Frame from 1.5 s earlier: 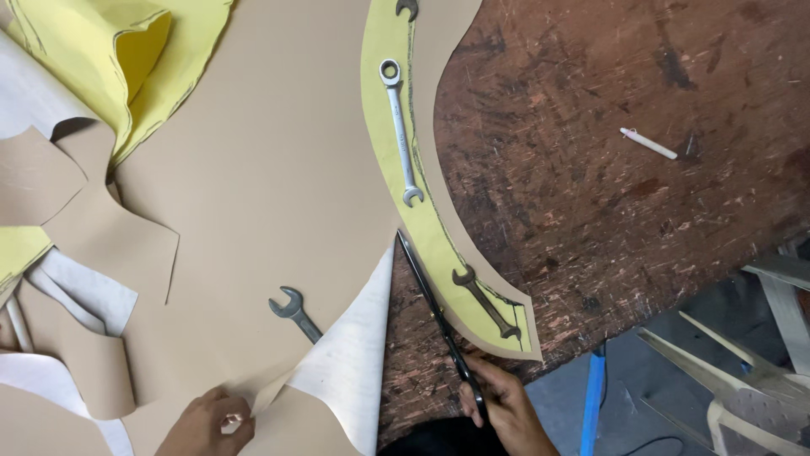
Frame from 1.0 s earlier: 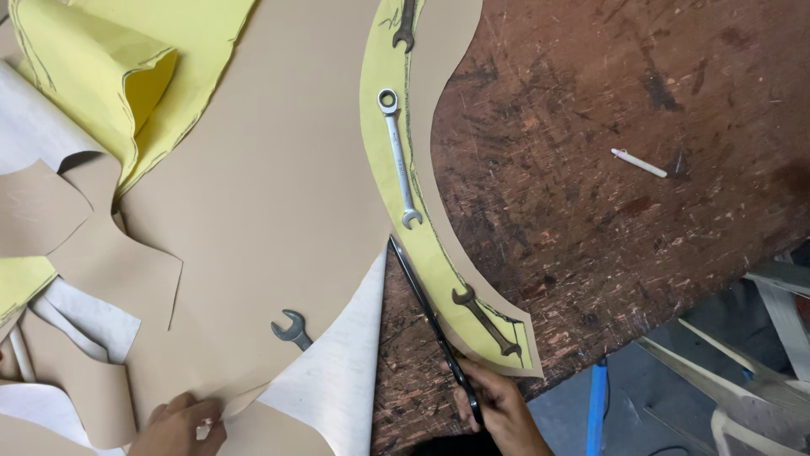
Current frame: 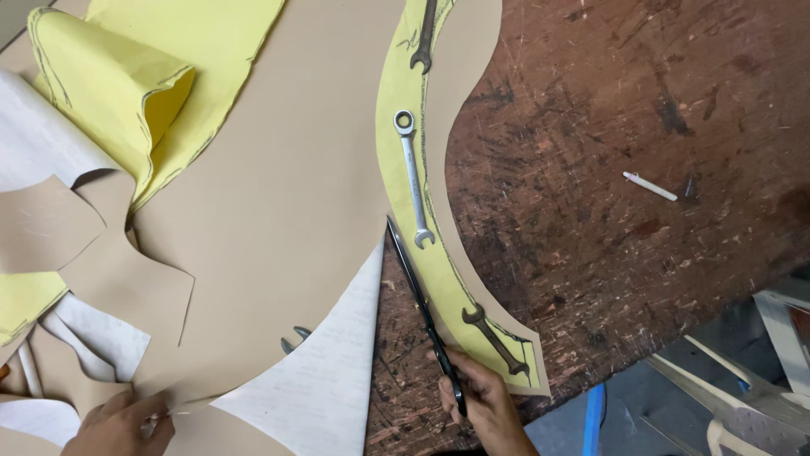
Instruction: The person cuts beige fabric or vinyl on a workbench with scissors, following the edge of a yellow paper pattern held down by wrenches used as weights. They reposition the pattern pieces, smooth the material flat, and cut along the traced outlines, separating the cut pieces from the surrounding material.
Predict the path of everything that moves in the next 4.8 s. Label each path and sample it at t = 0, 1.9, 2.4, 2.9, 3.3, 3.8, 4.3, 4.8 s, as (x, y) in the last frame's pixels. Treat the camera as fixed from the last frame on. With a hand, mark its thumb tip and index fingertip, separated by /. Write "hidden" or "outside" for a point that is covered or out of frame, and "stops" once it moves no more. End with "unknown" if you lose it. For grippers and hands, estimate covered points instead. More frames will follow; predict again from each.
black tailor's scissors: (429, 323) (385, 263) (374, 242) (367, 219) (361, 198) (359, 181) (361, 159) (364, 135)
large beige vinyl sheet with white backing: (285, 234) (281, 201) (283, 186) (285, 164) stops
left hand: (164, 422)/(163, 406) (62, 317)/(61, 303) unknown
right hand: (443, 377)/(433, 350) (380, 313)/(377, 299) (364, 292)/(362, 280) (352, 268)/(350, 259) (340, 248)/(339, 240) (340, 224)/(336, 219) (339, 197)/(332, 195) (345, 172)/(332, 173)

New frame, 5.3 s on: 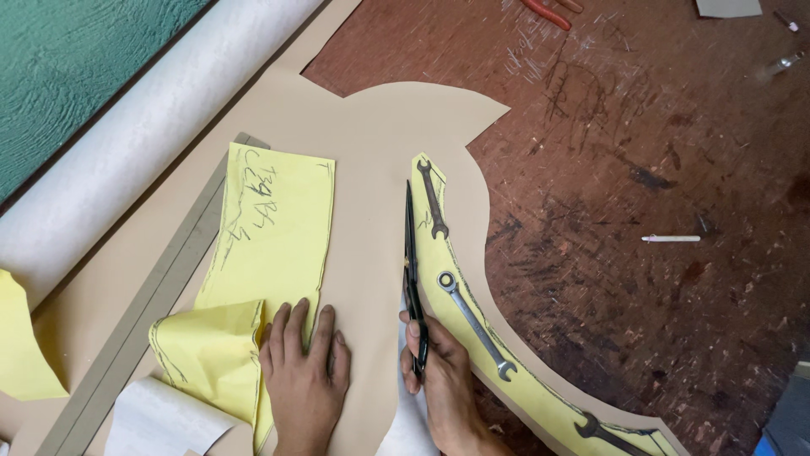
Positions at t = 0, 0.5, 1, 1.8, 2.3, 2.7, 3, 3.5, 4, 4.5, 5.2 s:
black tailor's scissors: (413, 281) (414, 264) (415, 250) (463, 399) outside outside (750, 441) (729, 400) (722, 389) (710, 377) (698, 377)
left hand: (337, 338)/(326, 308) (336, 337)/(326, 309) (336, 337)/(326, 309) (332, 333)/(322, 307) (327, 324)/(319, 303) outside/(587, 436) outside/(551, 422) outside/(581, 412) outside/(564, 420) outside/(546, 423) outside/(541, 425)
right hand: (411, 321)/(395, 320) (412, 304)/(396, 306) (414, 288)/(399, 292) (495, 415)/(484, 410) outside outside outside outside/(769, 415) outside/(762, 403) (795, 386)/(745, 383) (787, 391)/(735, 383)

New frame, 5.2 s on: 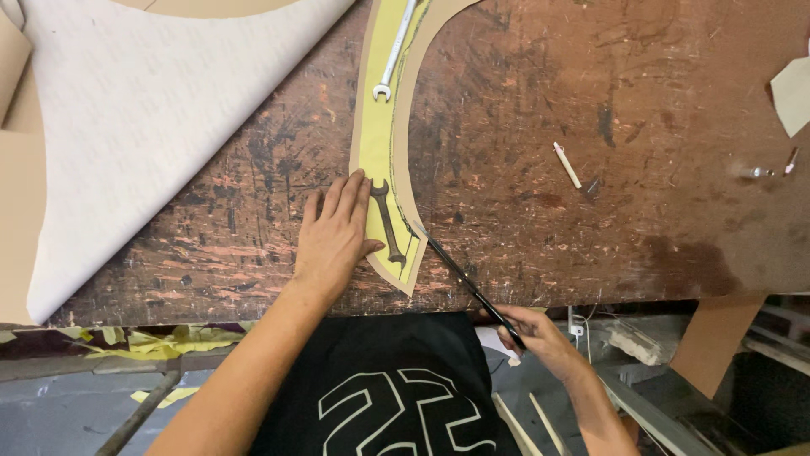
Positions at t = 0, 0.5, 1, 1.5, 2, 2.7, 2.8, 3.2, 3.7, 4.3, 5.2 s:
black tailor's scissors: (473, 290) (462, 293) (451, 295) (442, 292) (431, 291) (414, 278) (413, 280) (410, 266) (400, 264) (395, 245) (386, 228)
left hand: (379, 247)/(363, 178) (379, 250)/(363, 181) (380, 249)/(364, 180) (381, 250)/(367, 184) (381, 256)/(369, 189) (383, 262)/(369, 197) (382, 264)/(369, 199) (382, 267)/(369, 202) (382, 263)/(365, 208) (375, 260)/(365, 206) (358, 107)/(389, 19)
right hand: (505, 334)/(486, 311) (488, 341)/(471, 315) (467, 342)/(455, 315) (452, 336)/(445, 313) (436, 341)/(428, 312) (413, 320)/(408, 305) (411, 322)/(407, 307) (407, 308)/(405, 293) (392, 310)/(390, 295) (384, 283)/(381, 271) (373, 266)/(373, 257)

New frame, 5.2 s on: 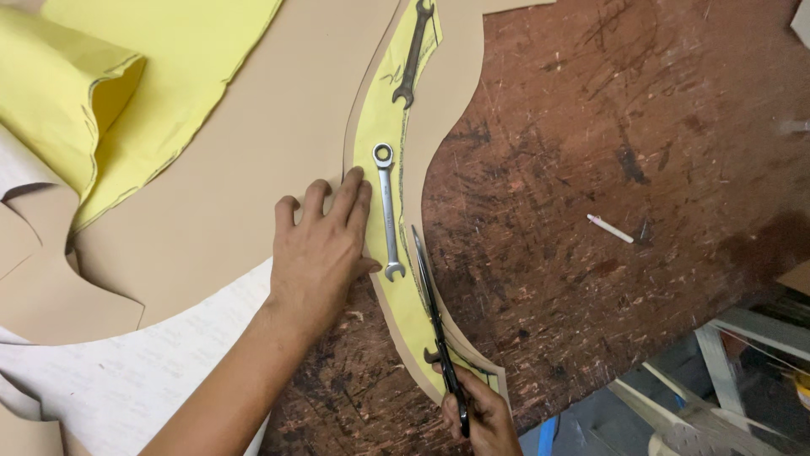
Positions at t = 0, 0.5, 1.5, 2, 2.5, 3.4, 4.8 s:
black tailor's scissors: (439, 336) (436, 321) (421, 300) (412, 289) (413, 276) (406, 245) (407, 225)
left hand: (371, 275)/(361, 182) (375, 270)/(367, 178) (383, 266)/(368, 173) (360, 222)/(381, 112) stops
right hand: (448, 389)/(441, 368) (444, 384)/(436, 361) (419, 362)/(414, 342) (408, 352)/(404, 330) (404, 328)/(399, 312) (392, 293)/(386, 282) (386, 272)/(386, 260)

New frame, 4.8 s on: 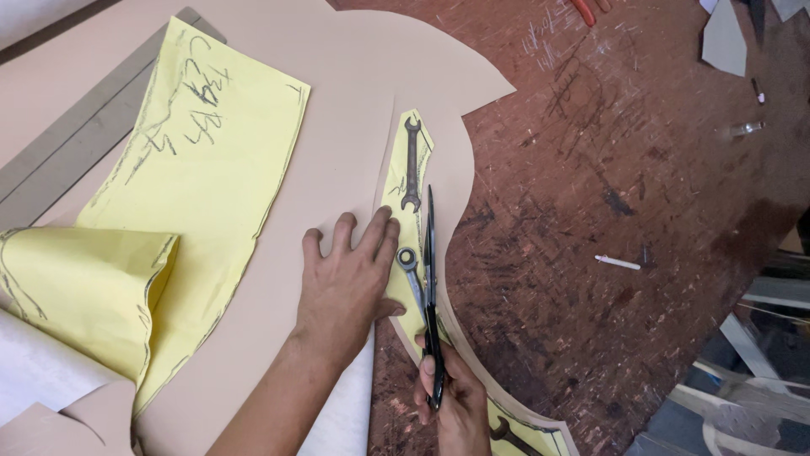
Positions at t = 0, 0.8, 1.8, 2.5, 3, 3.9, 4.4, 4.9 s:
black tailor's scissors: (430, 304) (420, 280) (419, 253) (488, 263) (503, 219) (480, 190) (477, 175) (487, 159)
left hand: (395, 317)/(393, 217) (390, 314)/(391, 217) (388, 284)/(389, 219) (407, 291)/(393, 216) (386, 186)/(387, 150) (384, 197)/(385, 152) (387, 199)/(385, 154) (389, 203)/(387, 152)
right hand: (425, 357)/(418, 342) (409, 328)/(395, 318) (402, 299)/(382, 292) (484, 309)/(460, 305) (500, 283)/(478, 279) (488, 264)/(470, 259) (486, 246)/(469, 243) (515, 227)/(491, 231)

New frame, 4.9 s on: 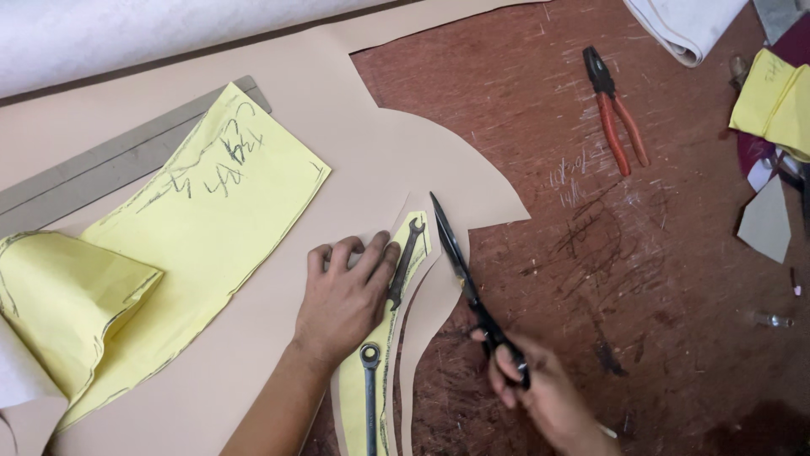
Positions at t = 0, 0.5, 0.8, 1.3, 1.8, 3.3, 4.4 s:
black tailor's scissors: (475, 298) (518, 205) (507, 203) (553, 207) (620, 304) (627, 314) (627, 314)
narrow curved yellow paper pattern: (357, 428) (357, 428) (357, 428) (357, 428) (357, 428) (357, 428) outside
curved beige vinyl strip: (389, 421) (389, 421) (389, 421) (389, 421) (389, 421) (389, 421) outside
dark open-ended wrench: (405, 263) (405, 263) (405, 263) (405, 263) (404, 260) outside outside
white marking pencil: (607, 431) (607, 431) (607, 431) (607, 431) (607, 431) outside hidden
left hand: (380, 290)/(392, 243) (380, 289)/(391, 245) (380, 290)/(392, 244) (378, 287)/(392, 244) (386, 264)/(385, 236) outside outside
right hand: (499, 351)/(476, 343) (572, 221)/(551, 210) (563, 221)/(537, 212) (606, 248)/(581, 231) (640, 360)/(644, 322) outside outside

